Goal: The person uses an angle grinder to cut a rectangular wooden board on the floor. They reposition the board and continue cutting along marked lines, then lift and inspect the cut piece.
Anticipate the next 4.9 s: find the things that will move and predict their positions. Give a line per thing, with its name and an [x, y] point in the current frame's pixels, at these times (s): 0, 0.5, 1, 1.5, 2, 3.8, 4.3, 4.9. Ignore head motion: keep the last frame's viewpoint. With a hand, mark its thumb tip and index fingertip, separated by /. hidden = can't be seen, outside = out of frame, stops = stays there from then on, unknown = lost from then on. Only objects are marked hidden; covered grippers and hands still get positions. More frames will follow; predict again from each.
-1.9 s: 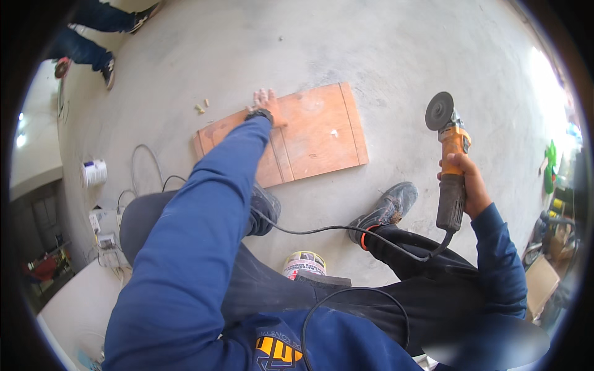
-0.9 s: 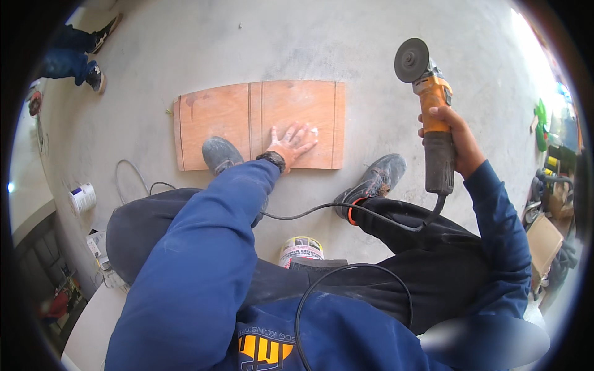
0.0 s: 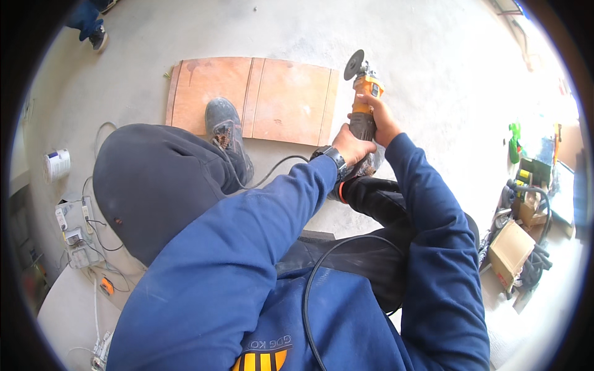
orange and black angle grinder: [366, 100] [358, 100] [356, 93] stops
left hand: [369, 146]/[359, 135] [365, 146]/[351, 132] stops

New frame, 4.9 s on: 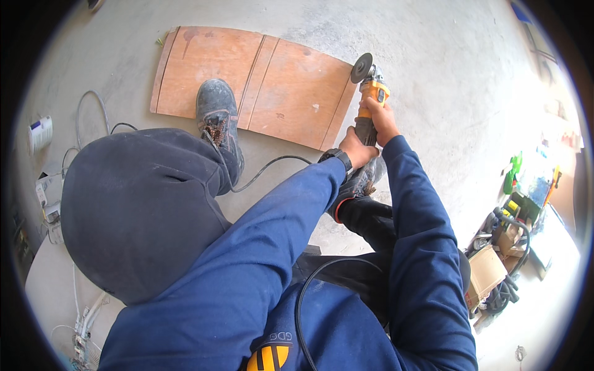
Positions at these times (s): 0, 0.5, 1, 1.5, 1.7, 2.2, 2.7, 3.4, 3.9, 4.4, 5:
orange and black angle grinder: [370, 101] [370, 102] [369, 106] [369, 106] [369, 107] [369, 109] [368, 110] [368, 114] [367, 116] [366, 118] [365, 122]
left hand: [374, 153]/[356, 134] [375, 153]/[356, 134] [373, 157]/[354, 137] [372, 158]/[354, 138] [372, 158]/[354, 138] [371, 160]/[353, 141] [372, 161]/[354, 142] [370, 165]/[353, 145] [369, 167]/[352, 147] [369, 168]/[352, 149] [368, 173]/[349, 153]
right hand: [364, 101]/[362, 101] [364, 102]/[363, 102] [361, 106]/[363, 105] [362, 106]/[361, 106] [362, 107]/[361, 106] [361, 109]/[360, 108] [362, 109]/[360, 108] [361, 113]/[360, 111] [360, 116]/[359, 113] [358, 118]/[360, 116] [357, 123]/[357, 121]

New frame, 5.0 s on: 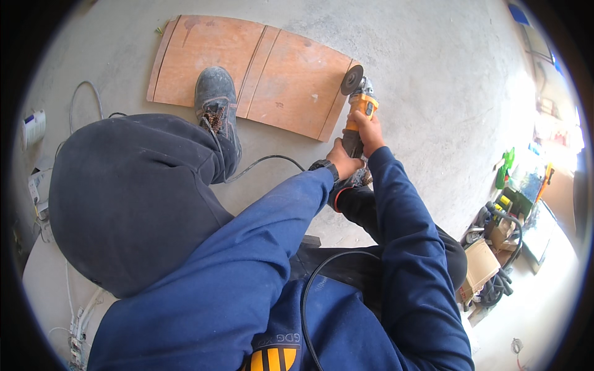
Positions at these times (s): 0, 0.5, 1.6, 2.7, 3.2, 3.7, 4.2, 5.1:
orange and black angle grinder: [359, 114] [357, 117] [354, 123] [352, 129] [362, 122] stops
rectangular wooden board with marked lines: [255, 72] [255, 72] [255, 72] [255, 72] [255, 72] [260, 55] [264, 32] [264, 63]
left hand: [362, 164]/[342, 144] [359, 166]/[341, 147] [355, 172]/[338, 153] [352, 178]/[335, 160] [303, 131]/[298, 135] [287, 101]/[280, 100] [283, 48]/[265, 28] [258, 56]/[260, 21]
right hand: [352, 114]/[351, 113] [350, 117]/[350, 114] [347, 122]/[346, 121] [343, 130]/[345, 126] [357, 119]/[356, 117] stops

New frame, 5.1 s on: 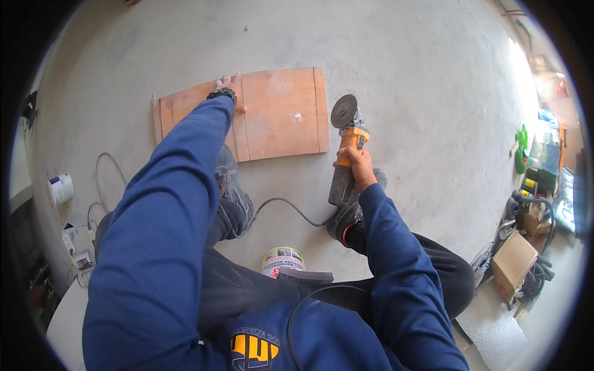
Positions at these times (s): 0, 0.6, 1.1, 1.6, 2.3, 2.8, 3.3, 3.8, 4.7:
orange and black angle grinder: [351, 149] [357, 145] [359, 141] [360, 141] [361, 140] [361, 141] stops
rectangular wooden board with marked lines: [241, 117] [238, 165] stops
left hand: [243, 108]/[237, 73] [366, 195]/[342, 167] [378, 186]/[353, 162] [379, 185]/[357, 164] [381, 182]/[363, 162] [380, 183]/[364, 166] [378, 184]/[365, 167] [381, 185]/[358, 165] [377, 187]/[361, 170]

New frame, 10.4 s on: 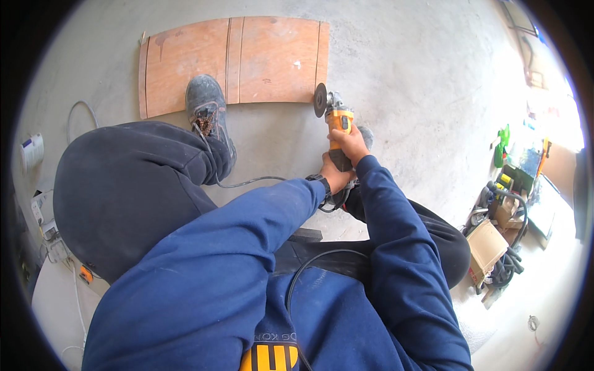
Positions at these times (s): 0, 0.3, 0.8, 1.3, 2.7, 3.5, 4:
orange and black angle grinder: [340, 129] [339, 127] [339, 123] [338, 122] [346, 100] [347, 89] [347, 83]
left hand: [355, 173]/[331, 152] [354, 170]/[330, 150] [354, 167]/[332, 149] [354, 165]/[335, 148] [362, 144]/[341, 129] [362, 136]/[338, 119] [362, 131]/[339, 112]
right hand: [330, 133]/[334, 126] [329, 131]/[333, 124] [329, 128]/[333, 120] [328, 126]/[333, 118] [336, 104]/[339, 99] [337, 93]/[341, 89] [337, 86]/[340, 83]

